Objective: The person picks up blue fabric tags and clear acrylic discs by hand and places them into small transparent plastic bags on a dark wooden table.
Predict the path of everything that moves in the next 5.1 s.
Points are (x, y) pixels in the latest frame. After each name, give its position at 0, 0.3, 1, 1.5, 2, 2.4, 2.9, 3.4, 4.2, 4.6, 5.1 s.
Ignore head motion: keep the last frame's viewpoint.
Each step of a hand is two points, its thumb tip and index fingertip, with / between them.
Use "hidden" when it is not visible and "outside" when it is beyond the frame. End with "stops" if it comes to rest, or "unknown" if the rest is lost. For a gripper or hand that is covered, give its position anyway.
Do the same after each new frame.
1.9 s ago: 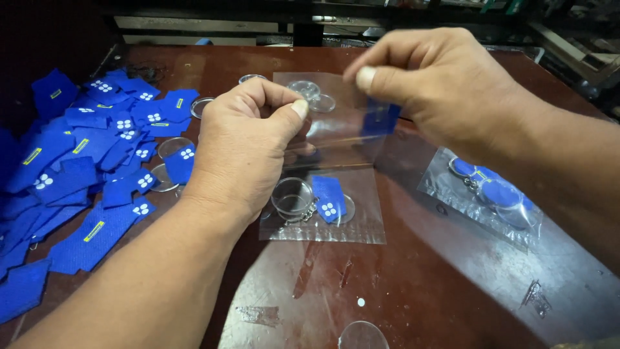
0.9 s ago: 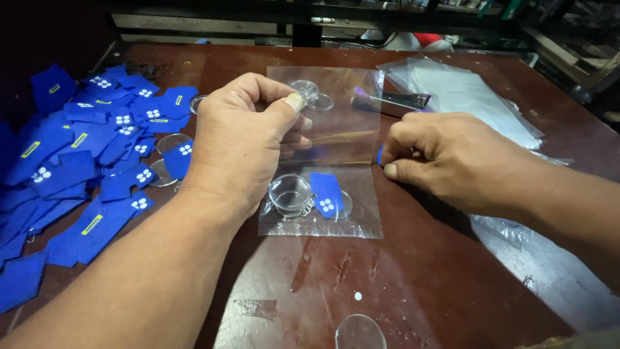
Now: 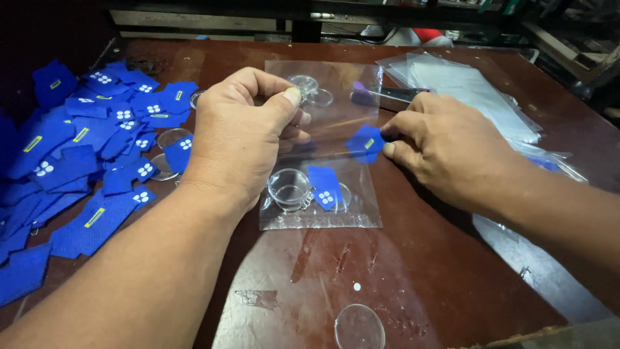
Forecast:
blue fabric tag with yellow label: (367, 143) (365, 154) (371, 130) (367, 133) (366, 135) (365, 136) (381, 97) (332, 88) (347, 65) (338, 88) (339, 82)
left hand: (297, 93)/(298, 98) (297, 93)/(298, 100) (297, 92)/(298, 99) (299, 90)/(297, 97) (297, 91)/(298, 98) (298, 92)/(299, 99) (300, 94)/(301, 101) (309, 99)/(304, 110) (309, 99)/(304, 110) (312, 100)/(310, 108) (308, 94)/(306, 112)
right hand: (383, 146)/(383, 134) (384, 143)/(378, 134) (399, 127)/(403, 133) (391, 130)/(374, 119) (389, 125)/(379, 123) (391, 129)/(379, 129) (397, 104)/(393, 100) (344, 83)/(347, 87) (355, 67)/(353, 63) (344, 89)/(350, 90) (351, 80)/(364, 88)

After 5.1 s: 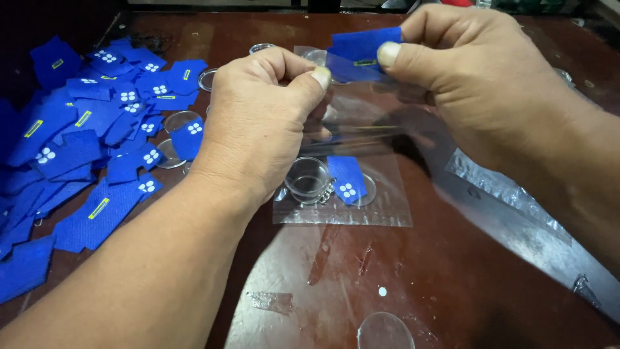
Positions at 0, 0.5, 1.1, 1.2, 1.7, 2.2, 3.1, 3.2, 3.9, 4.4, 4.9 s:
blue fabric tag with yellow label: (363, 55) (375, 40) (380, 24) (385, 9) (373, 37) (362, 44) (375, 44) (379, 35) (374, 38) (354, 50) (378, 198)
left hand: (327, 71)/(324, 91) (327, 72)/(324, 94) (327, 73)/(326, 89) (328, 73)/(327, 88) (330, 83)/(336, 92) (330, 82)/(334, 96) (327, 81)/(331, 93) stops
right hand: (378, 52)/(394, 62) (395, 36)/(410, 50) (384, 61)/(396, 43) (387, 49)/(399, 35) (384, 59)/(394, 63) (375, 63)/(373, 70) (381, 66)/(384, 71) (383, 58)/(382, 64) (382, 60)/(378, 69) (380, 71)/(370, 64) (361, 85)/(362, 76)

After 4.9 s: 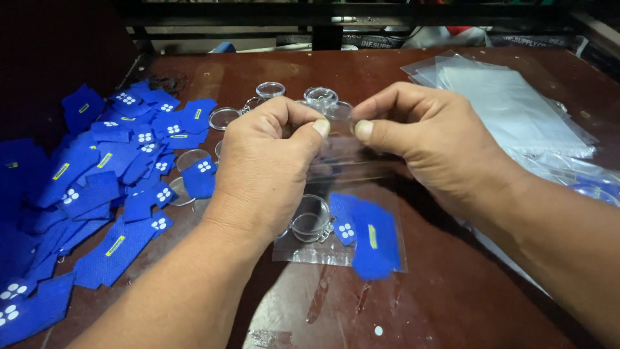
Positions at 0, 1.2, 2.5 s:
blue fabric tag with yellow label: (373, 237) (424, 98) (380, 73)
right hand: (355, 130)/(356, 121) (418, 99)/(433, 90) (377, 88)/(394, 81)

